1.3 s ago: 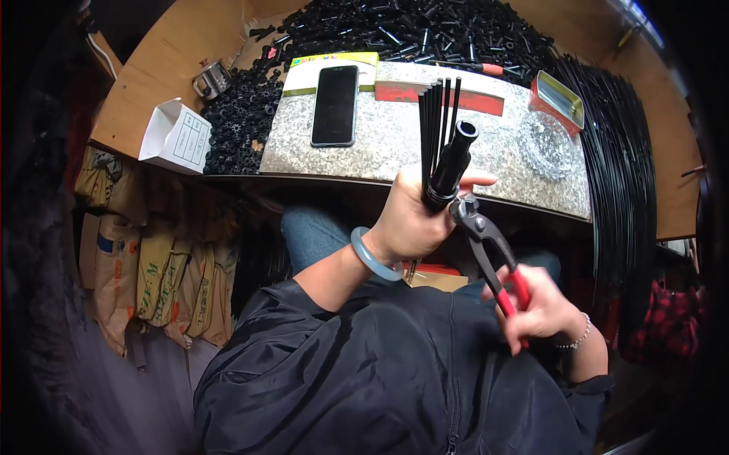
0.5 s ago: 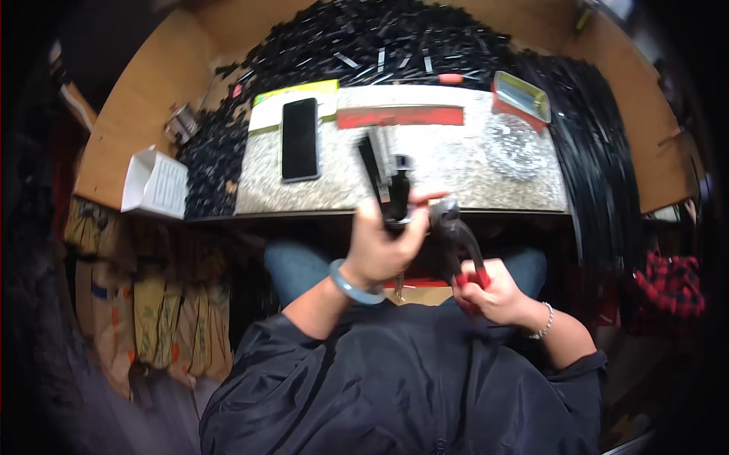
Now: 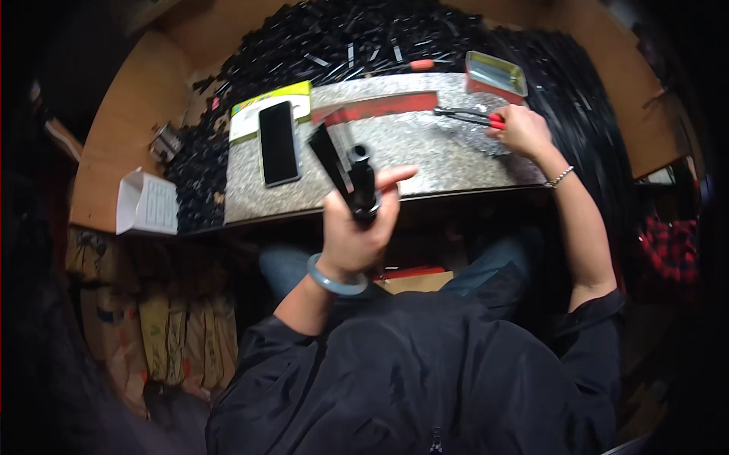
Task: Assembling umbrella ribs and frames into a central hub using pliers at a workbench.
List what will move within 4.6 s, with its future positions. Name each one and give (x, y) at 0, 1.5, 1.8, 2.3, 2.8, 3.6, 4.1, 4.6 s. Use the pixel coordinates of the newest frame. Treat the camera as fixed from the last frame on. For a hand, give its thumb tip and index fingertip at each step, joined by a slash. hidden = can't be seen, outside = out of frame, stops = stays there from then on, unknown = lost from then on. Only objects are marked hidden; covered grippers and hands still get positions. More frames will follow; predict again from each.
red-handled pliers: (476, 117) (507, 136) (509, 174) (495, 189) (449, 305) (447, 123) (449, 223) (454, 222)
black umbrella rib assembly with tubular runner: (353, 182) (375, 187) (357, 186) (365, 180) (368, 175) (336, 170) (351, 175) (363, 177)
left hand: (391, 196)/(409, 173) (410, 194)/(422, 163) (403, 195)/(415, 166) (406, 193)/(415, 173) (422, 205)/(420, 165) (388, 179)/(396, 155) (391, 185)/(404, 161) (394, 179)/(402, 165)
right hand: (491, 132)/(500, 125) (436, 168)/(427, 167) (432, 175)/(428, 173) (426, 177)/(427, 163) (393, 224)/(406, 203) (426, 190)/(411, 160) (462, 259)/(452, 243) (463, 255)/(486, 268)

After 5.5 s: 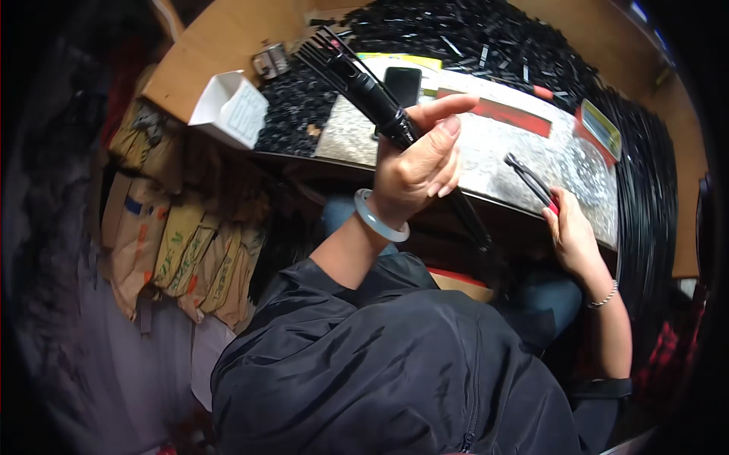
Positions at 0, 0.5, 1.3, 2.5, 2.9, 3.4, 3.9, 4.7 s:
black umbrella rib assembly with tubular runner: (404, 136) (470, 234) (530, 240) (522, 228) (524, 219) (550, 207) (545, 227) (543, 231)
small black plastic hub: hidden hidden hidden (578, 149) (574, 156) (574, 165) (572, 189) (554, 167)
left hand: (454, 124)/(477, 101) (406, 173)/(442, 206) (317, 113)/(310, 110) (564, 141)/(581, 126) (563, 181)/(578, 140) (561, 180)/(576, 156) (553, 199)/(577, 163) (553, 183)/(572, 147)
right hand: (546, 212)/(553, 190) (525, 353)/(538, 264) (522, 237)/(522, 238) (521, 234)/(501, 223) (520, 227)/(504, 219) (552, 210)/(531, 204) (555, 222)/(523, 203) (541, 214)/(543, 212)

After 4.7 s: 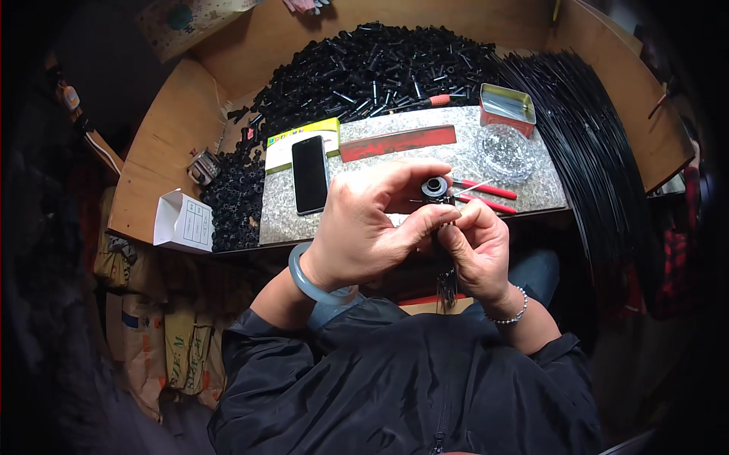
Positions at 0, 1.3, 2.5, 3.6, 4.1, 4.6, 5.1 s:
red-handled pliers: (476, 195) (476, 195) (462, 192) (465, 268) (475, 253) (474, 273) (472, 257)
black umbrella rib assembly with tubular runner: (444, 250) (436, 198) (370, 231) (379, 228) (387, 232) (393, 235) (396, 239)
small black plastic hub: (435, 188) hidden (367, 215) (377, 214) (385, 222) (393, 222) (394, 227)
left hand: (433, 206)/(440, 164) (434, 197)/(436, 118) (395, 193)/(419, 185) (403, 196)/(422, 197) (411, 199)/(431, 194) (420, 204)/(440, 198) (422, 210)/(438, 208)
right hand: (443, 234)/(447, 230) (422, 231)/(424, 215) (476, 206)/(482, 196) (487, 347)/(479, 310) (495, 290)/(487, 248) (496, 327)/(482, 299) (490, 283)/(462, 243)

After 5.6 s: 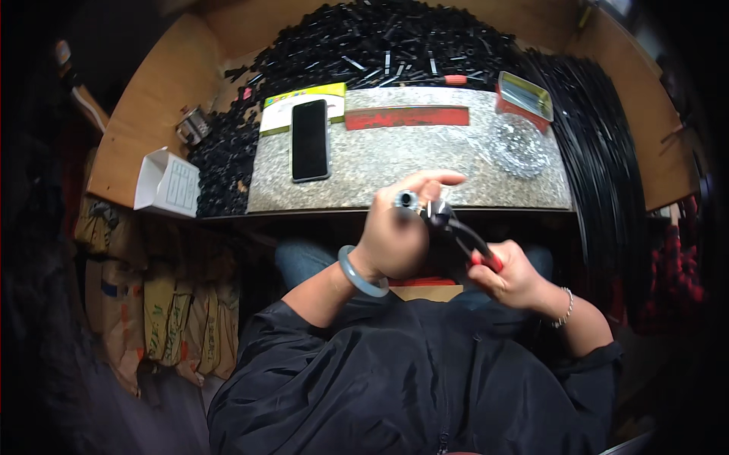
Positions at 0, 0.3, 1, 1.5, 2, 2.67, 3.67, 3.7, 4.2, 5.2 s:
red-handled pliers: (467, 240) (523, 133) (554, 143) (503, 282) (500, 308) (490, 310) (499, 225) (500, 226) (490, 215) (498, 182)
black umbrella rib assembly with tubular runner: (404, 212) (384, 215) (417, 215) (420, 218) (430, 217) (426, 216) (411, 198) (412, 198) (398, 184) (479, 198)
small black plastic hub: (407, 200) (377, 203) (415, 206) (420, 207) (435, 206) (434, 204) (420, 181) (421, 181) (406, 165) (530, 128)
left hand: (434, 185)/(451, 183) (428, 182)/(447, 176) (454, 183)/(468, 181) (461, 190)/(472, 183) (474, 216)/(468, 158) (469, 209)/(464, 156) (435, 165)/(455, 158) (435, 164)/(455, 159) (426, 149)/(452, 156) (439, 261)/(432, 233)
right hand: (467, 264)/(483, 271) (531, 153)/(541, 151) (509, 156)/(500, 158) (471, 200)/(482, 188) (435, 223)/(447, 206) (428, 218)/(443, 207) (514, 264)/(504, 248) (514, 265)/(511, 259) (503, 256)/(507, 256) (511, 202)/(516, 183)

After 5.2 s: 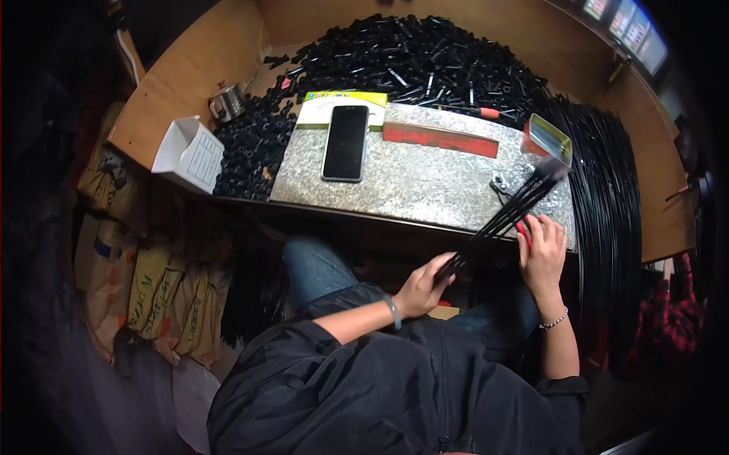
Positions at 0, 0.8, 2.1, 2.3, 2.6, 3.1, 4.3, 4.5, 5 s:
black umbrella rib assembly with tubular runner: (497, 225) (281, 310) hidden hidden hidden hidden hidden hidden hidden
small black plastic hub: (552, 169) (283, 265) hidden hidden hidden hidden hidden hidden hidden
bunch of loose black umbrella ribs: hidden hidden hidden (622, 196) (625, 201) (654, 206) (534, 68) (495, 79) (484, 106)
left hand: (450, 277)/(450, 250) (290, 348)/(272, 330) (431, 274)/(442, 256) (431, 274)/(441, 256) (427, 279)/(436, 261) (420, 274)/(429, 257) (551, 87)/(519, 42) (507, 76)/(495, 45) (512, 113)/(517, 70)
right hand: (524, 234)/(532, 217) (500, 234)/(501, 228) (624, 203)/(629, 208) (628, 208)/(633, 211) (634, 214)/(638, 214) (659, 217)/(663, 223) (574, 176)/(576, 148) (557, 236)/(543, 212) (554, 260)/(532, 223)

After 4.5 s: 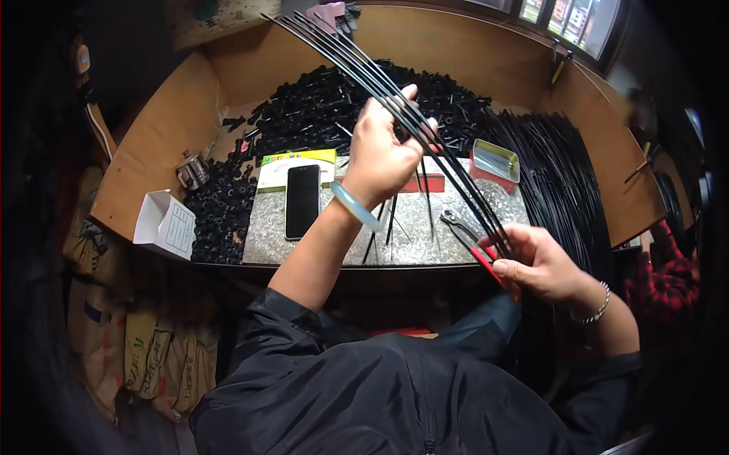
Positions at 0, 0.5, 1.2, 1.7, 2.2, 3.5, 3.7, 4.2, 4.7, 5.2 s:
bunch of loose black umbrella ribs: (419, 134) (410, 164) (420, 179) (426, 188) (473, 195) (441, 176) (462, 197) (394, 234) (404, 239) (404, 246)
single black umbrella rib: hidden hidden hidden (605, 219) (544, 227) hidden hidden hidden hidden hidden
left hand: (432, 126)/(419, 97) (435, 165)/(438, 121) (452, 173)/(464, 151) (462, 184)/(472, 163) (497, 196)/(499, 151) (441, 207)/(447, 207) (414, 208)/(426, 203) (397, 259)/(426, 215) (406, 278)/(438, 267) (403, 275)/(441, 271)
right hand: (495, 264)/(482, 244) (497, 285)/(472, 256) (591, 228)/(594, 230) (606, 222)/(607, 225) (559, 231)/(544, 229) (505, 286)/(483, 302) (496, 305)/(481, 313) (423, 290)/(420, 285) (430, 317)/(433, 299) (504, 178)/(505, 177)

